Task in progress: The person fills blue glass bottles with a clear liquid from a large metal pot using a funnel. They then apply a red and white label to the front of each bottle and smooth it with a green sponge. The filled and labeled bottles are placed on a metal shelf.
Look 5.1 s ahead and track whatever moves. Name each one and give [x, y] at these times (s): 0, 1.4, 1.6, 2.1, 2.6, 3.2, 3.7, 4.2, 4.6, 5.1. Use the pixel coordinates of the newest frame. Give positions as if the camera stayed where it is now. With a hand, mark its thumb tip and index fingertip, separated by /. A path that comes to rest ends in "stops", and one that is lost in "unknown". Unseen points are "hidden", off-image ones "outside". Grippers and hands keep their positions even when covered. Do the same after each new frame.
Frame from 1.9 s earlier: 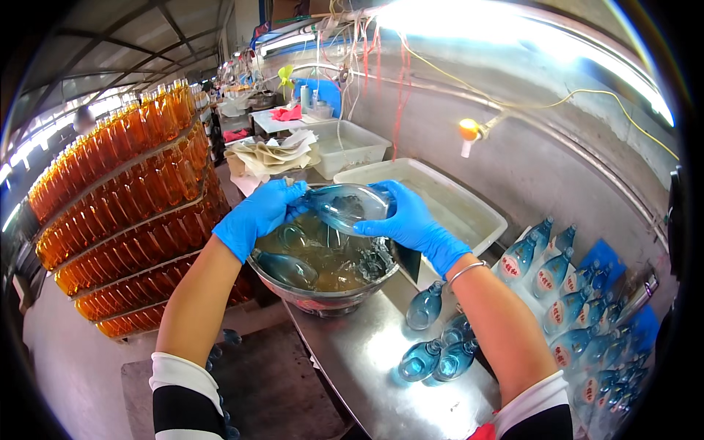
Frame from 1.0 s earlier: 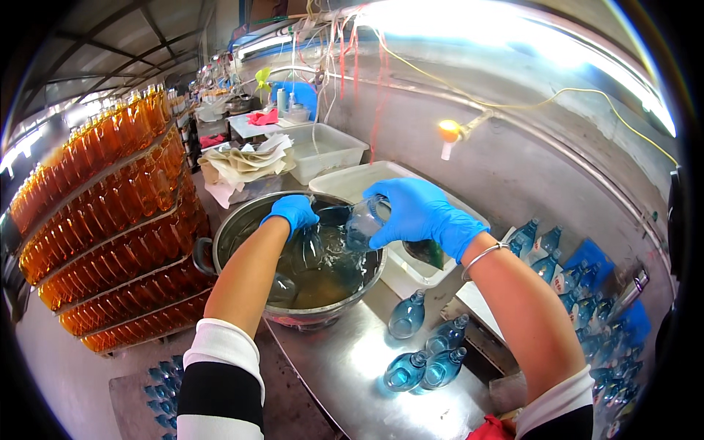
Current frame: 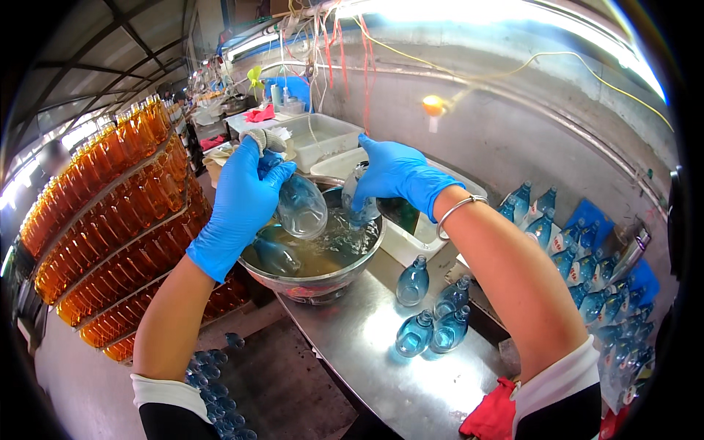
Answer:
blue glass bottle: [359, 196] [372, 194] [376, 198] [484, 260] [498, 359] [492, 366] stops
blue glass bottle: [299, 203] [380, 334] stops
blue glass bottle: hidden [329, 198] [329, 198] [329, 198] [329, 198] [338, 197] [334, 185] [330, 172] [338, 187] [335, 176]
dark green sponge pad: [399, 213] [413, 211] [424, 214] hidden hidden hidden hidden hidden hidden [389, 199]
left hand: [290, 166]/[282, 153] [392, 320]/[386, 311] [348, 217]/[379, 236] [505, 290]/[493, 270] [498, 380]/[489, 350] [333, 198]/[330, 188] [345, 200]/[338, 188] [315, 140]/[309, 142] [299, 149]/[299, 154] [285, 179]/[280, 182]
right hand: [360, 202]/[367, 143] [368, 179]/[387, 174] [379, 173]/[390, 183] [558, 286]/[534, 287] [546, 364]/[531, 364] [520, 374]/[514, 364] [507, 377]/[502, 368] [479, 321]/[480, 299] [347, 224]/[362, 171] [333, 177]/[358, 163]

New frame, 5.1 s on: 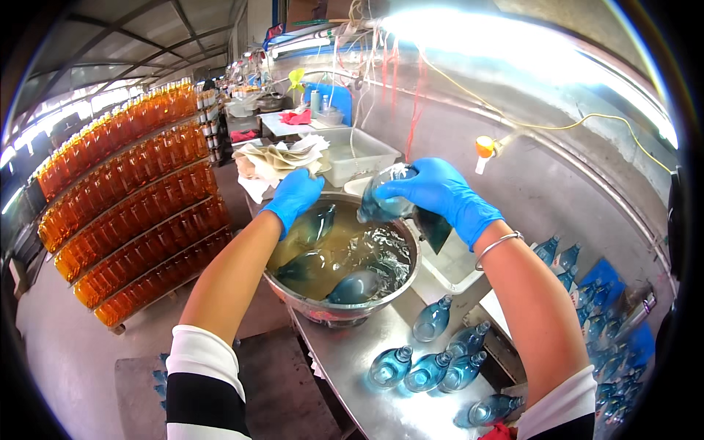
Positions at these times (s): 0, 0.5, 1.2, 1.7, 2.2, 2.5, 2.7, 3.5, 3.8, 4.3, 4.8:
blue glass bottle: [385, 195] [402, 215] [431, 245] [530, 315] [491, 424] [475, 439] [428, 428] [414, 417] stops
blue glass bottle: [317, 225] [318, 215] [321, 195] [455, 366] [456, 407] stops
blue glass bottle: [352, 289] [352, 289] [352, 289] [352, 289] [352, 289] [352, 289] [352, 289] [359, 284] [372, 277] [335, 269] [352, 210]
dark green sponge pad: [433, 229] [441, 236] [478, 269] [555, 365] outside outside hidden hidden hidden hidden [523, 394]
left hand: [325, 187]/[319, 189] [332, 209]/[327, 207] [311, 160]/[305, 156] [452, 329]/[455, 314] [467, 408]/[472, 388] outside/[498, 400] outside/[446, 411] [370, 283]/[354, 258] [381, 295]/[363, 259] [346, 272]/[326, 236] [352, 217]/[326, 168]
right hand: [385, 195]/[408, 187] [398, 202]/[412, 206] [456, 218]/[445, 233] [550, 301]/[544, 300] outside/[475, 435] outside outside/[482, 434] [494, 432]/[492, 421] [492, 433]/[492, 422] outside/[494, 432] [486, 358]/[491, 331]

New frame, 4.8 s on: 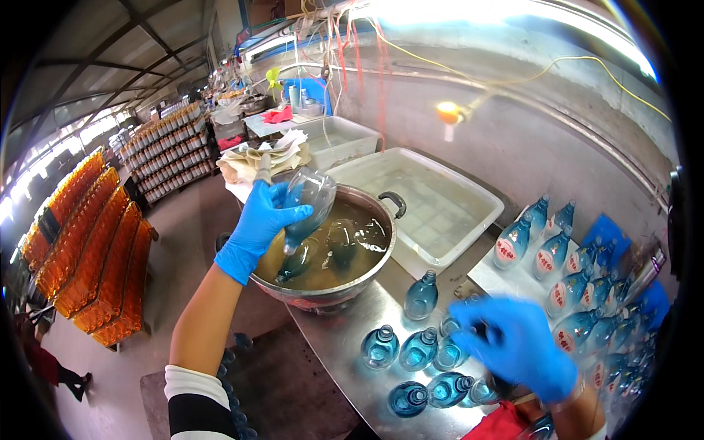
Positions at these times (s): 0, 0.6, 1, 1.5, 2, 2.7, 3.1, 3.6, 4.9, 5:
blue glass bottle: [308, 205] [339, 192] [317, 205] [317, 215] [371, 185] hidden hidden hidden [485, 353] [485, 353]
blue glass bottle: hidden hidden hidden hidden hidden hidden hidden [241, 437] [299, 196] [317, 190]
dark green sponge pad: [500, 379] [382, 241] [342, 236] [355, 224] [418, 244] hidden hidden hidden [356, 255] [369, 241]
left hand: [306, 212]/[280, 168] [303, 198]/[288, 167] [261, 196]/[264, 184] [275, 228]/[279, 218] [365, 239]/[335, 180] [509, 342]/[507, 337] [494, 356]/[501, 340] [243, 439]/[236, 438] [216, 249]/[227, 230] [205, 244]/[217, 226]
right hand: [455, 341]/[459, 312] [327, 215]/[347, 172] [308, 220]/[324, 187] [310, 221]/[325, 199] [360, 208]/[392, 153] outside [518, 436]/[508, 429] [512, 409]/[512, 389] [298, 225]/[323, 181] [311, 205]/[332, 161]

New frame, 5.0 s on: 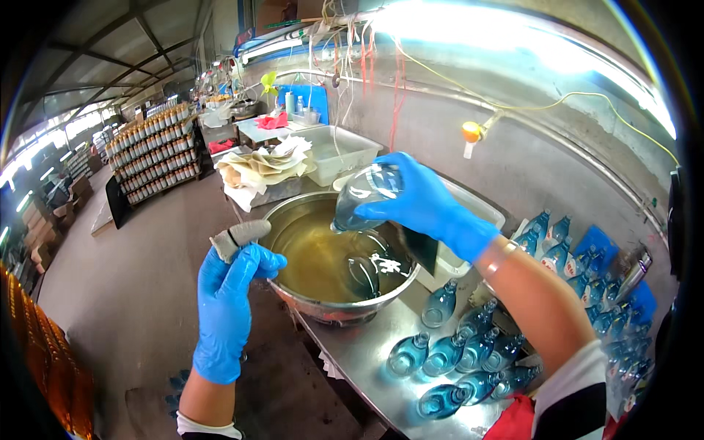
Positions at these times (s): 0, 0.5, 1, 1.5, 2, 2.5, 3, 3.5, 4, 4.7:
blue glass bottle: [367, 196] [349, 221] [364, 217] [381, 224] [396, 234] [392, 238] [407, 210] [389, 217] [384, 202] [421, 217]
blue glass bottle: [363, 277] [363, 277] [364, 278] [365, 283] [359, 277] [346, 275] [329, 239] [332, 232] [330, 220] [326, 221]
dark green sponge pad: [420, 249] [409, 234] [401, 225] [424, 231] [433, 244] [438, 248] [447, 243] [408, 259] [397, 251] [447, 264]
left hand: [250, 251]/[262, 230] [317, 240]/[319, 233] [366, 273]/[342, 249] [380, 292]/[355, 267] [356, 305]/[348, 274] [341, 304]/[347, 254] [339, 247]/[321, 213] [331, 220]/[315, 215] [340, 210]/[317, 203] [346, 221]/[319, 196]
right hand: [365, 211]/[380, 168] [347, 229]/[344, 200] [366, 223]/[360, 197] [384, 225]/[378, 202] [393, 235]/[394, 211] [394, 232]/[393, 218] [414, 202]/[420, 190] [386, 214]/[400, 201] [381, 196]/[398, 190] [433, 205]/[438, 201]

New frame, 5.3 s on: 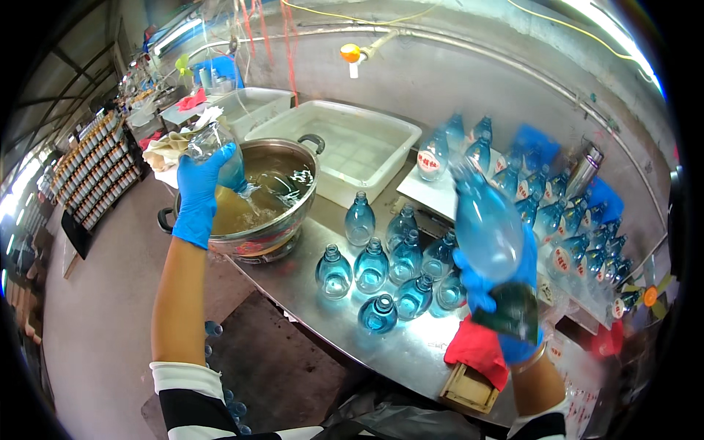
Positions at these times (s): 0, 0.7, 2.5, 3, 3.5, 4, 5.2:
blue glass bottle: [486, 223] [503, 349] [419, 335] stops
blue glass bottle: [219, 156] [223, 146] [285, 137] [264, 131] [259, 130] [260, 131] [221, 128]
dark green sponge pad: [508, 310] hidden [342, 182] [312, 146] [305, 142] [306, 141] [343, 161]
left hand: [230, 148]/[220, 140] [234, 130]/[209, 124] [313, 168]/[240, 100] [160, 155]/[150, 144] [206, 171]/[209, 165] [216, 175]/[220, 165] [240, 120]/[204, 109]
right hand: [524, 249]/[478, 245] [495, 365]/[494, 322] [269, 160]/[290, 125] [248, 133]/[268, 108] [241, 128]/[273, 118] [239, 123]/[278, 118] [270, 132]/[291, 129]

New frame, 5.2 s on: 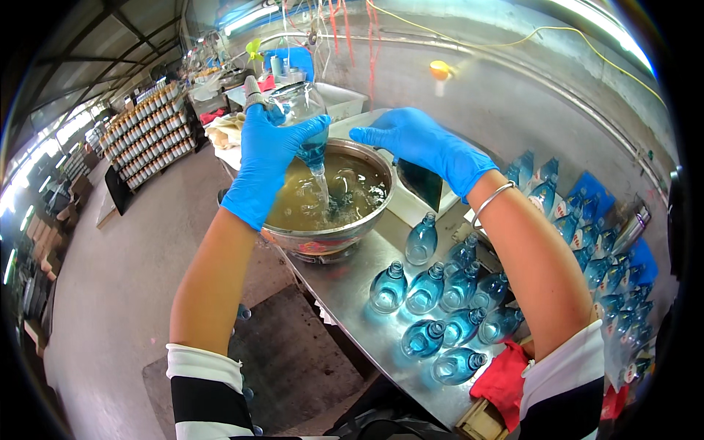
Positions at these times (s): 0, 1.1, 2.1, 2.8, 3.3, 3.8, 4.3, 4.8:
blue glass bottle: [301, 123] [532, 285] [416, 253] [351, 153] [351, 167] [351, 180] [339, 185] [336, 165]
blue glass bottle: hidden [339, 192] [339, 192] [339, 192] [339, 192] [299, 221] [285, 217] [290, 207]
dark green sponge pad: [420, 183] hidden hidden [383, 170] [398, 174] [399, 191] [389, 201] [378, 194]
left hand: [326, 119]/[285, 99] [481, 378]/[492, 304] [410, 243]/[366, 204] [248, 170]/[248, 150] [312, 183]/[320, 178] [310, 210]/[324, 202] [306, 233]/[311, 205] [286, 221]/[306, 189]
right hand: [355, 138]/[373, 139] [537, 320]/[547, 254] [464, 321]/[456, 237] [352, 162]/[349, 137] [356, 172]/[349, 153] [357, 184]/[349, 163] [341, 189]/[339, 165] [328, 179]/[339, 151]

